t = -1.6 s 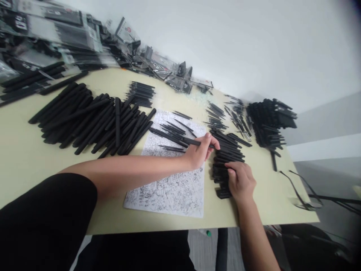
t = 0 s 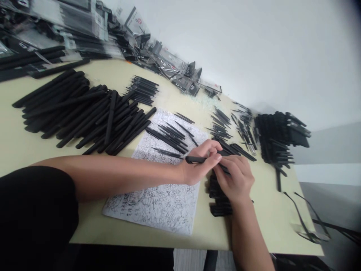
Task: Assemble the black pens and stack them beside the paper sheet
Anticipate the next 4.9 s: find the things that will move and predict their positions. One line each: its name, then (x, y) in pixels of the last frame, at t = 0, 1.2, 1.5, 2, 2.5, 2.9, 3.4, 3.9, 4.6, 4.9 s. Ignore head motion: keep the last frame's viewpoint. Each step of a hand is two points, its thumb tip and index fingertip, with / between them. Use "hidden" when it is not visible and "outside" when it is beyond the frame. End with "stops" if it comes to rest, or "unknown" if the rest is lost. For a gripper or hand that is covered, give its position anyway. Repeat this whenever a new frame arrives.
black pen: (206, 160) (220, 157) (220, 155) (217, 154) (215, 151) stops
left hand: (222, 154)/(221, 152) (224, 152)/(226, 154) (223, 151)/(229, 152) (219, 147)/(229, 147) (219, 146)/(228, 144) (212, 142)/(229, 144) (211, 142)/(228, 144) (212, 141)/(227, 143) (211, 139)/(227, 146) (209, 139)/(226, 146)
right hand: (215, 164)/(215, 161) (214, 160)/(216, 159) (219, 158)/(223, 158) (220, 159)/(224, 159) (224, 162)/(219, 158) (226, 162)/(225, 156) (228, 165)/(228, 162) (226, 165)/(229, 162) (227, 164)/(227, 167) (231, 167)/(233, 166)

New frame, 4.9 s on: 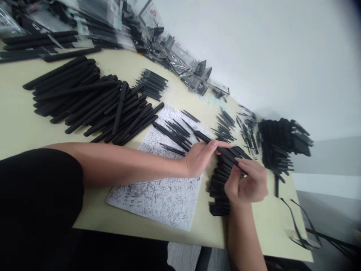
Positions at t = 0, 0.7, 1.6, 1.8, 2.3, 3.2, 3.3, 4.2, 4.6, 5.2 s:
black pen: (219, 149) (221, 150) (221, 148) (229, 147) (232, 151) (229, 153) (229, 153) (230, 152) (227, 152) (226, 151)
left hand: (217, 137)/(231, 147) (217, 136)/(229, 148) (216, 136)/(230, 146) (215, 134)/(224, 141) (214, 133)/(213, 152) (213, 135)/(214, 149) (214, 136)/(215, 150) (211, 133)/(216, 147) stops
right hand: (235, 167)/(237, 167) (231, 168)/(232, 162) (244, 168)/(236, 168) (258, 167)/(245, 167) (257, 163)/(250, 164) (261, 164)/(238, 172) (264, 165)/(237, 175) unknown

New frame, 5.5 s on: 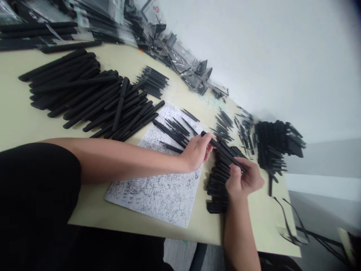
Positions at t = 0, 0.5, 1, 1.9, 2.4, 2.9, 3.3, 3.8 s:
black pen: (225, 151) (225, 152) (227, 155) (226, 153) (226, 151) (227, 154) (230, 157) (233, 160)
left hand: (211, 133)/(214, 144) (214, 136)/(218, 147) (220, 142)/(221, 151) (219, 138)/(217, 154) (217, 136)/(215, 155) (220, 141)/(217, 157) (225, 151)/(224, 161) (229, 163)/(232, 163)
right hand: (234, 164)/(233, 162) (243, 160)/(232, 170) (251, 159)/(237, 177) (243, 158)/(235, 169) (239, 160)/(238, 165) (251, 159)/(233, 177) (257, 159)/(239, 179) (260, 159)/(241, 180)

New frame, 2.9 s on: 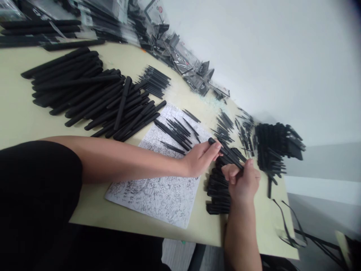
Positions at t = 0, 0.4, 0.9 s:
black pen: (228, 155) (231, 158) (234, 162)
left hand: (221, 142)/(218, 158) (226, 152)/(224, 162) (230, 164)/(232, 164)
right hand: (251, 160)/(234, 178) (258, 160)/(239, 181) (261, 161)/(241, 181)

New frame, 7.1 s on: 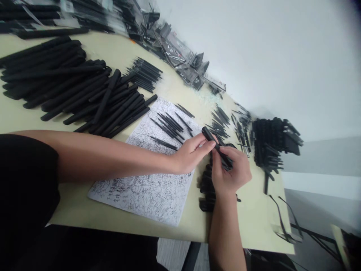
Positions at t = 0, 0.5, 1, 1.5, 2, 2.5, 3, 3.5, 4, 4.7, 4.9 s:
black pen: (217, 148) (217, 148) (221, 150) (232, 159) (236, 151) (238, 161) (243, 165) (244, 164) (242, 163) stops
left hand: (216, 142)/(217, 146) (216, 142)/(219, 145) (219, 145)/(208, 155) (221, 153)/(215, 164) (222, 156)/(228, 152) (217, 160)/(221, 152) (225, 160)/(218, 158) (223, 163)/(218, 158) (227, 161)/(204, 169) (225, 158)/(213, 161) (227, 164)/(218, 158)
right hand: (216, 151)/(220, 150) (215, 153)/(218, 147) (219, 153)/(228, 152) (228, 153)/(240, 152) (216, 160)/(249, 144) (211, 163)/(252, 139) (216, 168)/(268, 146) (221, 173)/(273, 149) (250, 196)/(268, 143) (258, 191)/(267, 142) (256, 191)/(266, 141)

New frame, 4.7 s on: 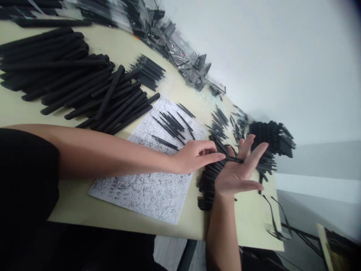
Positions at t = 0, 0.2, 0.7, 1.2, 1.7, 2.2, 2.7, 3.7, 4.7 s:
black pen: (243, 161) (242, 161) (241, 161) (241, 161) (240, 162) (240, 160) (240, 161) (250, 163) (269, 173)
left hand: (226, 158)/(213, 161) (228, 164)/(219, 158) (228, 162)/(213, 163) (227, 162)/(213, 166) (226, 158)/(212, 167) (226, 166)/(220, 160) (224, 161)/(211, 165) (223, 165)/(219, 164) (221, 166)/(223, 168)
right hand: (257, 191)/(266, 143) (255, 190)/(266, 143) (254, 188)/(264, 143) (256, 188)/(265, 143) (257, 186)/(263, 142) (254, 185)/(262, 142) (253, 184)/(259, 140) (249, 185)/(252, 139) (248, 163)/(262, 148)

